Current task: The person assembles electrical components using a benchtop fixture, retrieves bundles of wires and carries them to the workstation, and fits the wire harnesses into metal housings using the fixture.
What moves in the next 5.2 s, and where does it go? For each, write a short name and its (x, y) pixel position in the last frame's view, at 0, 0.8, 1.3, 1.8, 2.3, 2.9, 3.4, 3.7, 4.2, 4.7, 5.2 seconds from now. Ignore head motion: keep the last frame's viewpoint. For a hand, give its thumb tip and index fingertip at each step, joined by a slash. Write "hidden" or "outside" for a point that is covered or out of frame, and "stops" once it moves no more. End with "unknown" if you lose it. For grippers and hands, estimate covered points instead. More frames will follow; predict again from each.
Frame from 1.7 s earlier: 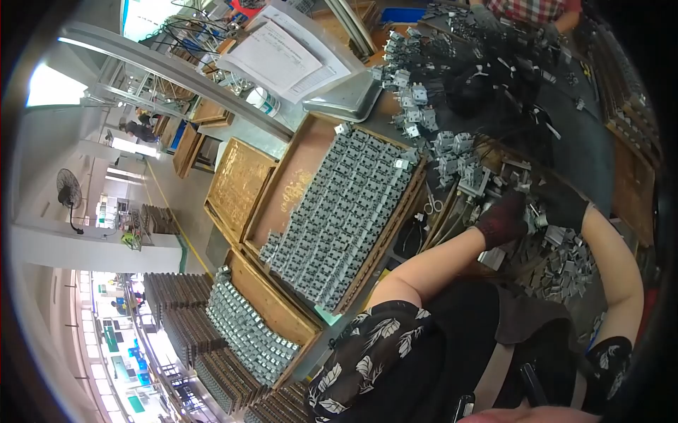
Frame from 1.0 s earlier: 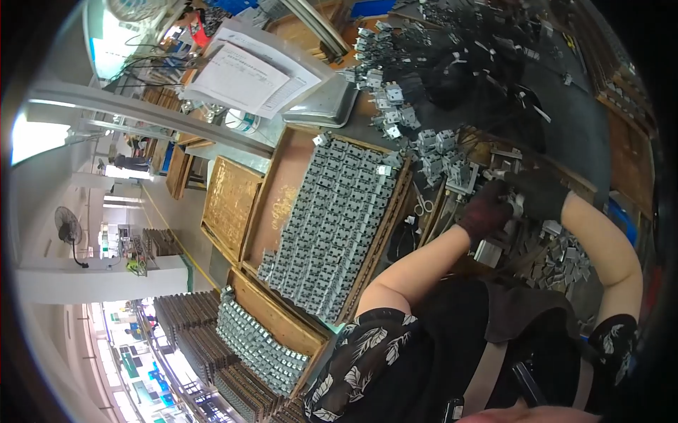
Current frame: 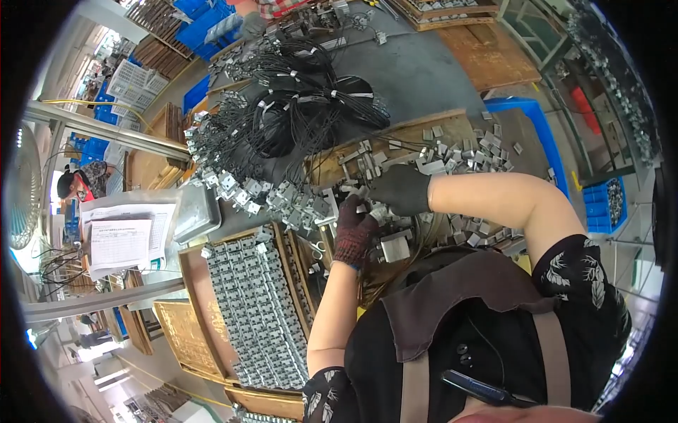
small metal housing: (371, 207) (373, 195) (369, 200) (373, 196) (326, 218) hidden hidden hidden hidden hidden hidden
small metal housing: (209, 252) (209, 252) (209, 252) (209, 252) (209, 252) (205, 249) (179, 250) (351, 213) (348, 187) (359, 192) (361, 189)
left hand: (377, 212)/(364, 197) (353, 171)/(355, 173) (384, 211)/(357, 187) (371, 202)/(362, 183) (371, 231)/(342, 212) (198, 253)/(199, 257) (180, 248)/(180, 244) (361, 231)/(350, 203) (341, 188)/(349, 175) (376, 212)/(363, 199) (377, 211)/(369, 196)
right hand: (392, 202)/(375, 197) (414, 191)/(398, 188) (399, 204)/(391, 198) (394, 192)/(382, 183) (417, 141)/(415, 125) (388, 81)/(370, 87) (395, 207)/(389, 198) (410, 207)/(405, 195) (427, 182)/(415, 177) (393, 185)/(364, 180) (389, 188)/(359, 181)

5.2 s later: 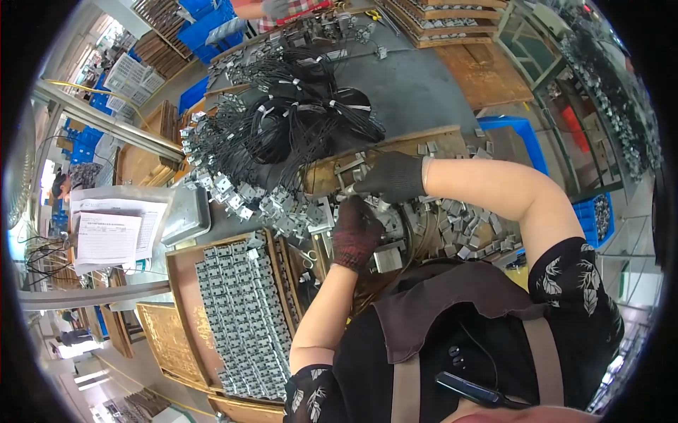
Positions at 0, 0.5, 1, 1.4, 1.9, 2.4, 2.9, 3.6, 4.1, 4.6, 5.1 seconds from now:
small metal housing: (358, 199) (370, 203) (367, 208) (361, 201) (338, 196) (248, 196) hidden hidden hidden hidden hidden
small metal housing: hidden hidden hidden hidden hidden hidden (202, 265) (315, 232) (384, 197) (345, 204) (360, 198)
left hand: (373, 220)/(366, 205) (373, 212)/(371, 202) (380, 228)/(360, 208) (361, 212)/(358, 196) (339, 205)/(341, 194) (254, 201)/(244, 191) (198, 270)/(198, 267) (327, 242)/(314, 214) (389, 214)/(384, 193) (347, 221)/(337, 209) (376, 222)/(364, 201)
right hand: (386, 198)/(357, 191) (386, 182)/(368, 169) (395, 210)/(382, 205) (385, 204)/(378, 197) (392, 206)/(391, 196) (423, 145)/(421, 135) (417, 80)/(411, 88) (407, 224)/(399, 210) (427, 202)/(412, 200) (371, 190)/(349, 185) (387, 203)/(354, 190)

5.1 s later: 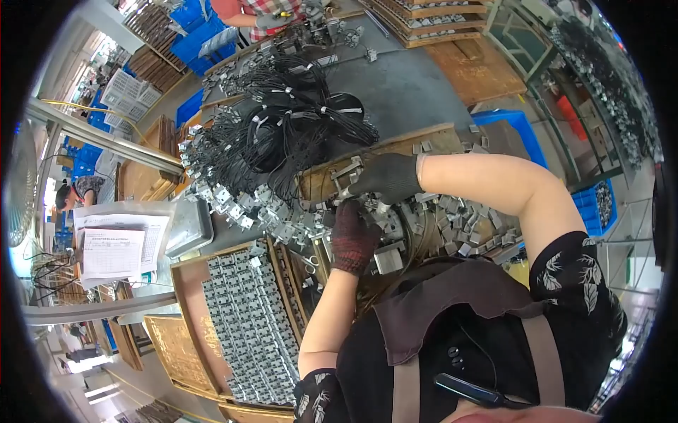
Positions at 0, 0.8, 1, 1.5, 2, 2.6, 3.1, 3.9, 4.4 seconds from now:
small metal housing: (356, 202) (365, 206) (370, 209) (364, 207) (368, 207) (312, 208) hidden hidden hidden
small metal housing: hidden hidden hidden hidden hidden hidden hidden (203, 286) (186, 287)
left hand: (373, 225)/(360, 204) (369, 210)/(366, 201) (381, 214)/(367, 199) (369, 220)/(357, 198) (367, 219)/(356, 198) (326, 208)/(320, 201) (186, 294)/(187, 295) (201, 287)/(194, 281) (184, 287)/(180, 283)
right hand: (383, 205)/(349, 194) (382, 197)/(370, 190) (391, 208)/(375, 204) (379, 214)/(371, 206) (387, 209)/(382, 198) (397, 165)/(396, 158) (378, 108)/(378, 105) (337, 213)/(335, 193) (354, 208)/(355, 194)

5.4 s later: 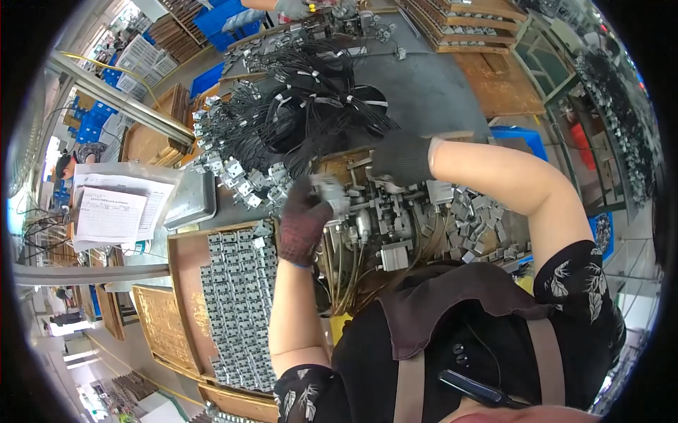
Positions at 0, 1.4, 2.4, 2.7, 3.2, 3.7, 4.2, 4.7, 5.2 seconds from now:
small metal housing: (331, 195) (375, 198) (377, 201) (378, 200) (320, 183) hidden hidden hidden hidden
small metal housing: hidden hidden hidden hidden hidden hidden (207, 270) (327, 229) (380, 194)
left hand: (340, 199)/(328, 179) (377, 203)/(376, 190) (384, 206)/(373, 192) (386, 209)/(371, 192) (329, 187)/(329, 190) (194, 254)/(187, 248) (200, 271)/(201, 267) (335, 247)/(322, 216) (381, 196)/(384, 187)
right hand: (398, 179)/(387, 179) (386, 188)/(367, 177) (399, 203)/(391, 195) (400, 204)/(394, 196) (405, 172)/(408, 170) (429, 133)/(427, 133) (366, 209)/(366, 206) (417, 223)/(412, 208) (435, 196)/(424, 199)

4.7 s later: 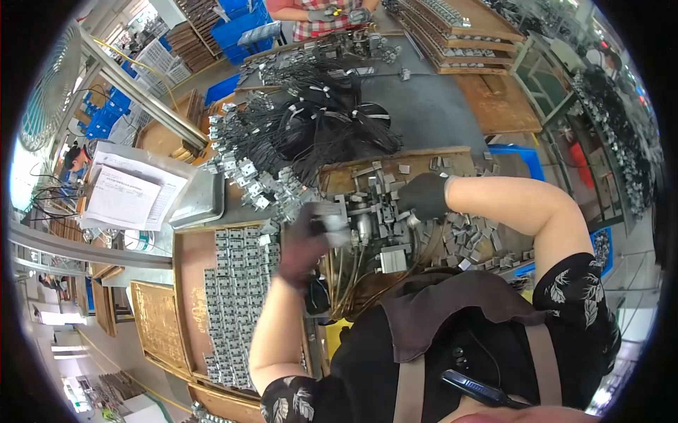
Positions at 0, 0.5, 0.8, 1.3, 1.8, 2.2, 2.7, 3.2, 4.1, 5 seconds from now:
small metal housing: (333, 220) (381, 194) (352, 192) (372, 199) (375, 201) (383, 207) (377, 208) (381, 206) (385, 200) (310, 179)
left hand: (339, 235)/(328, 209) (382, 195)/(385, 189) (360, 214)/(347, 191) (387, 222)/(376, 203) (379, 211)/(374, 195) (386, 206)/(387, 201) (381, 222)/(374, 203) (383, 212)/(374, 199) (388, 209)/(376, 201) (314, 170)/(309, 167)
right hand: (415, 223)/(411, 211) (432, 200)/(422, 204) (383, 186)/(372, 184) (397, 196)/(370, 193) (388, 197)/(368, 192) (399, 209)/(389, 199) (399, 215)/(392, 211) (400, 212)/(394, 201) (402, 202)/(405, 196) (403, 197)/(406, 191)

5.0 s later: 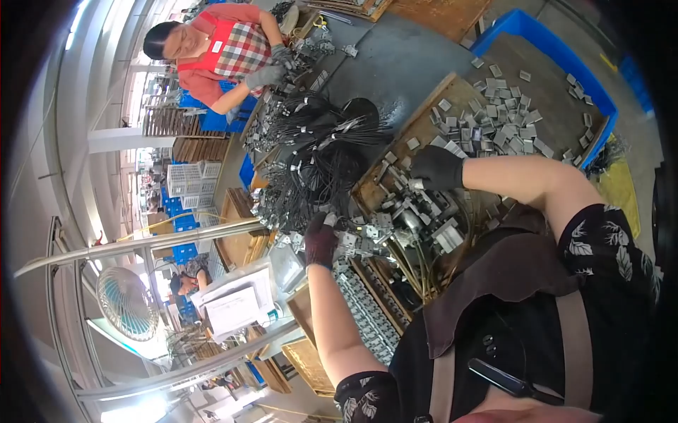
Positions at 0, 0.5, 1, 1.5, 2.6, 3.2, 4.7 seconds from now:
bundle of black wires with metal housings: (312, 180) (313, 180) (329, 181) (344, 188) (332, 181) (410, 114) hidden
left hand: (333, 216)/(331, 212) (313, 215)/(313, 210) (287, 158)/(279, 157) (298, 173)/(298, 174) (292, 171)/(290, 171) (515, 68)/(468, 32) unknown
right hand: (415, 186)/(415, 176) (324, 181)/(340, 176) (330, 183)/(345, 200) (344, 221)/(331, 212) (310, 221)/(307, 218) (562, 201)/(554, 170) unknown

